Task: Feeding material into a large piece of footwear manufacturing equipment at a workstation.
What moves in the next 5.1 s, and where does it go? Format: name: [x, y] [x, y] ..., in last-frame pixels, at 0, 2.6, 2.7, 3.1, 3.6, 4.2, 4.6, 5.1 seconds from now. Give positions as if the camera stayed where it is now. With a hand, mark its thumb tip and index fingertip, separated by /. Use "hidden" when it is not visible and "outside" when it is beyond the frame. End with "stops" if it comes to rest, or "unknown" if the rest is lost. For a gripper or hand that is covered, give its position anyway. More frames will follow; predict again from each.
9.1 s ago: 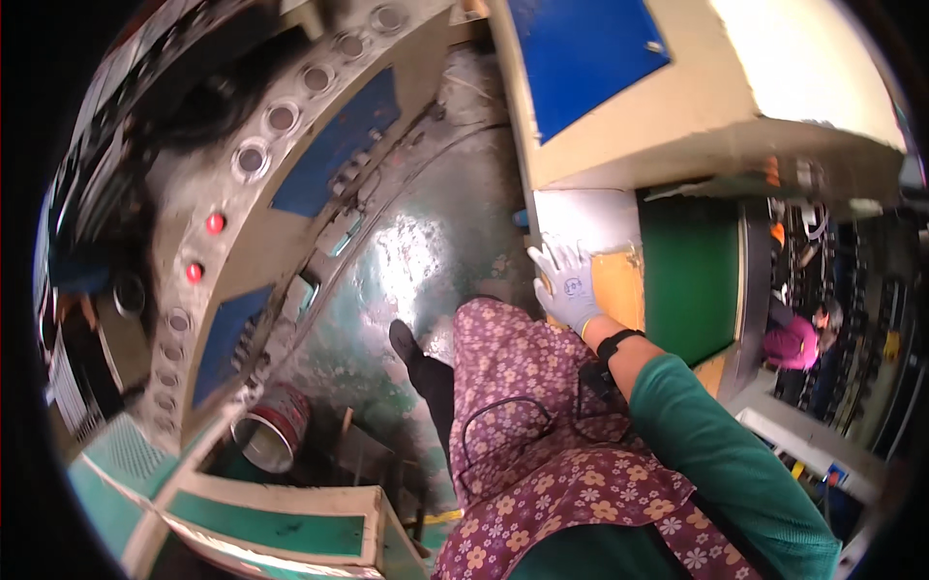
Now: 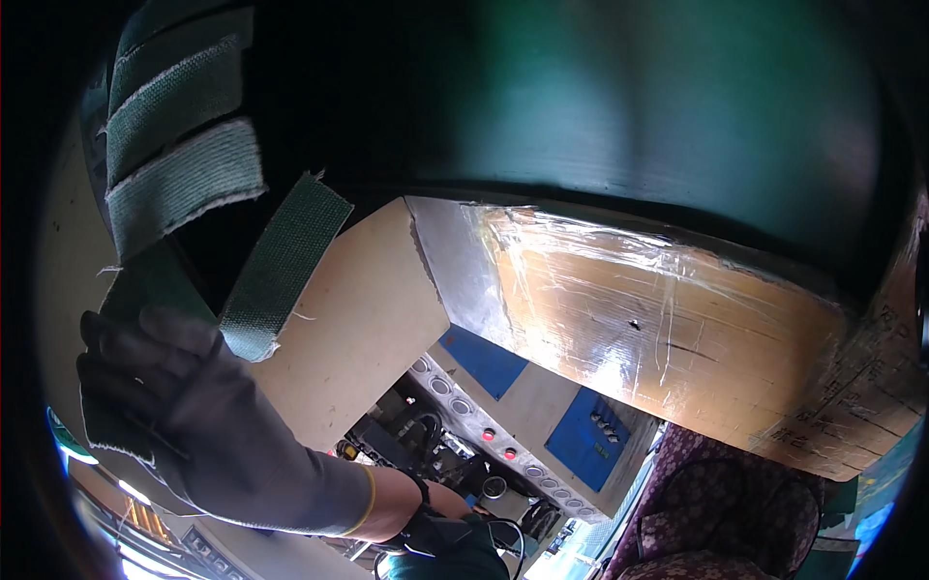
green fabric strip curtain: [171, 203] [179, 204] [177, 206] [175, 211] [230, 139] stops
left hand: [116, 441]/[75, 371] [122, 408]/[151, 453] [120, 415]/[151, 460] [116, 429]/[167, 476] [343, 413]/[423, 258] [550, 459]/[544, 445] [581, 509]/[573, 507] [652, 515]/[646, 515]

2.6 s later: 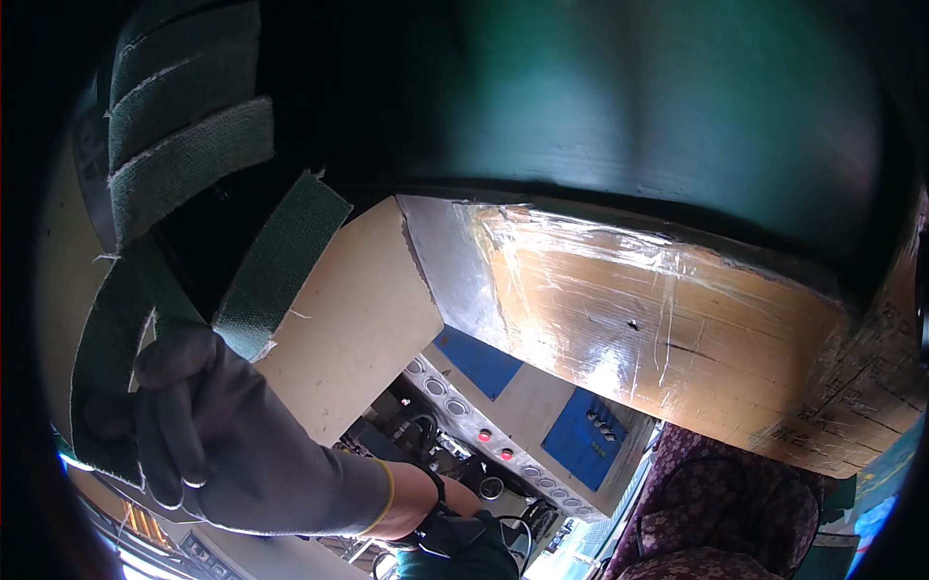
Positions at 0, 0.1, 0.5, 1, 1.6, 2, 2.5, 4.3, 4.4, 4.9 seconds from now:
green fabric strip curtain: [171, 203] [169, 205] [167, 211] [231, 128] stops
left hand: [112, 413]/[141, 458] [110, 419]/[142, 466] [108, 434]/[159, 481] [334, 417]/[416, 255] [548, 460]/[541, 446] [579, 509]/[571, 507] [651, 514]/[645, 514] [651, 556]/[647, 566] [647, 559]/[644, 569] [644, 559]/[638, 567]

